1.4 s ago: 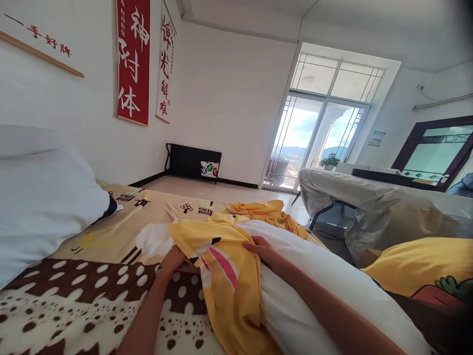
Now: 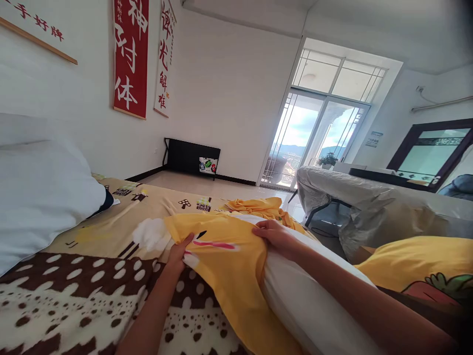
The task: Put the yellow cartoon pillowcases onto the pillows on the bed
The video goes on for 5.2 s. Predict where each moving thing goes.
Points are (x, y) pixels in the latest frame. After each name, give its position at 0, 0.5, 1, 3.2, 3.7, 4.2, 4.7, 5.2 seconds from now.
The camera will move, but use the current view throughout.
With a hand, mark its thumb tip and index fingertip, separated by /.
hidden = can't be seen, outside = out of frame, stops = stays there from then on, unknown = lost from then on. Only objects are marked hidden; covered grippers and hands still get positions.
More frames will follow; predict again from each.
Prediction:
yellow cartoon pillowcase: (231, 266) (241, 267) (222, 273) (214, 265) (215, 198) (206, 235) (219, 244) (219, 257)
white pillow with navy trim: (314, 296) (322, 299) (321, 283) (312, 288) (323, 251) (315, 258) (340, 282) (333, 286)
left hand: (198, 233)/(196, 231) (203, 247)/(202, 253) (183, 232)/(180, 234) (163, 245)/(157, 242) (174, 237)/(173, 236) (163, 219)/(159, 204) (194, 225)/(189, 228) (182, 223)/(179, 223)
right hand: (248, 235)/(251, 234) (257, 244)/(258, 251) (244, 264)/(242, 264) (265, 237)/(260, 228) (302, 186)/(294, 183) (269, 246)/(257, 243) (262, 234)/(258, 223) (212, 228)/(222, 237)

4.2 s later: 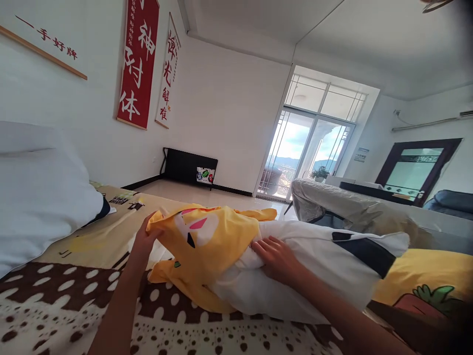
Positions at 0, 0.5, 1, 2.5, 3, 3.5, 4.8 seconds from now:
yellow cartoon pillowcase: (203, 245) (216, 253) (216, 265) (250, 279) (228, 263) (238, 269) (255, 269)
white pillow with navy trim: (307, 268) (326, 288) (321, 291) (334, 289) (340, 280) (329, 274) (352, 287)
left hand: (162, 228)/(158, 213) (193, 234)/(188, 237) (183, 232)/(179, 231) (245, 290)/(237, 281) unknown
right hand: (264, 257)/(252, 253) (256, 243)/(253, 233) (210, 237)/(219, 246) (280, 245)/(279, 254) (244, 248)/(238, 250) (253, 262)/(250, 247) (246, 294)/(242, 300)

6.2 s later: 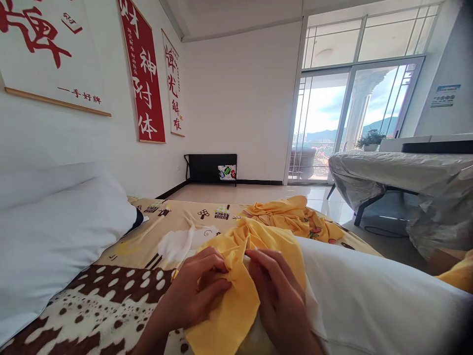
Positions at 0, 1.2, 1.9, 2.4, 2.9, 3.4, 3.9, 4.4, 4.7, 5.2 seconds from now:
yellow cartoon pillowcase: (240, 276) (243, 271) (239, 274) (244, 276) (244, 269) (231, 272) (242, 262) (240, 277) (241, 278) (238, 273)
left hand: (229, 280)/(225, 282) (221, 301)/(202, 290) (222, 327)/(209, 329) (237, 321)/(217, 338) (207, 250)/(201, 267) (196, 255)/(195, 267) (216, 249)/(215, 263) (225, 276)/(225, 279) (227, 282)/(217, 285) (214, 262)/(216, 268)
right hand: (256, 270)/(247, 253) (257, 276)/(263, 281) (269, 263)/(267, 266) (276, 277)/(274, 278) (224, 303)/(221, 310) (243, 269)/(234, 267) (223, 293)/(206, 281) (231, 276)/(227, 279) stops

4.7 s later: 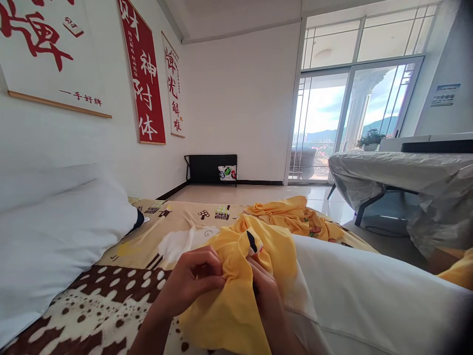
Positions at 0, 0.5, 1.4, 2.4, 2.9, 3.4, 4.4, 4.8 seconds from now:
yellow cartoon pillowcase: (240, 276) (238, 272) (237, 256) (229, 262) (222, 260) (224, 276) (241, 271) (238, 266)
white pillow with navy trim: (356, 296) (356, 296) (356, 296) (337, 289) (339, 294) (349, 303) (355, 295) (355, 295)
left hand: (227, 281)/(217, 283) (214, 261)/(216, 266) (221, 270)/(224, 265) (178, 244)/(178, 235) (165, 232)/(171, 226) (156, 246)/(161, 249) (166, 242)/(170, 233) (165, 242)/(169, 235)
right hand: (230, 278)/(225, 281) (232, 277)/(229, 280) (236, 273)/(227, 271) (249, 207)/(244, 199) (233, 208)/(251, 221) (258, 189)/(273, 204) (174, 235)/(172, 240) (170, 249)/(165, 244)

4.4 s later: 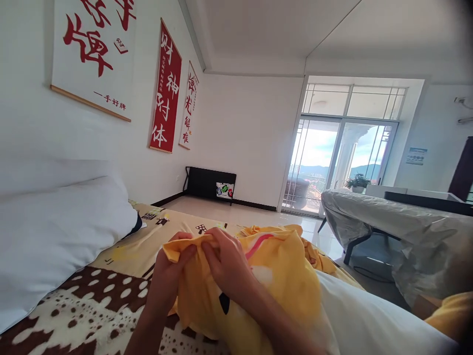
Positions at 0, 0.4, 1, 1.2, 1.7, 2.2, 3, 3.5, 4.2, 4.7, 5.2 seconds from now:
yellow cartoon pillowcase: (262, 281) (262, 276) (251, 298) (251, 299) (253, 297) (244, 289) (252, 297) (252, 302) (250, 300) (251, 293) (249, 291)
left hand: (195, 247)/(195, 239) (198, 246)/(196, 241) (199, 254)/(199, 258) (195, 247)/(196, 253) (208, 257)/(210, 259) (201, 251)/(204, 249) (211, 283)/(206, 288) (205, 263)/(205, 269) (215, 253)/(207, 257) (212, 267)/(215, 253) (216, 249)/(217, 255)
right hand: (205, 241)/(201, 246) (204, 253)/(199, 248) (207, 254)/(212, 248) (213, 260)/(223, 265) (220, 255)/(212, 254) (224, 244)/(224, 247) (221, 259)/(215, 257) (218, 275)/(215, 275) (218, 263)/(226, 270) (227, 241)/(237, 251) (231, 237)/(240, 247)

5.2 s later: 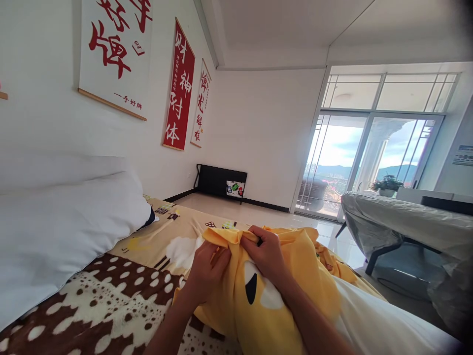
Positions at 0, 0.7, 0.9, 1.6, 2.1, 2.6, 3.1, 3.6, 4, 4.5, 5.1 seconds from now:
yellow cartoon pillowcase: (260, 294) (258, 279) (256, 276) (250, 301) (248, 294) (247, 297) (248, 290) (255, 290) (256, 291) (259, 289) (260, 284)
left hand: (226, 248)/(227, 254) (215, 236)/(214, 241) (214, 236)/(211, 236) (216, 243)/(213, 241) (207, 249)/(208, 252) (199, 243)/(196, 244) (183, 244)/(180, 245) (212, 247)/(211, 251) (211, 244)/(212, 251) (222, 252)/(227, 259) (213, 246)/(201, 235)
right hand: (242, 237)/(251, 247) (247, 223)/(262, 241) (250, 219)/(262, 238) (224, 248)/(220, 235) (223, 234)/(218, 240) (214, 243)/(210, 246) (213, 234)/(217, 242) (219, 233)/(221, 242) (219, 236)/(219, 237) (222, 235)/(225, 235) (231, 227)/(232, 238)

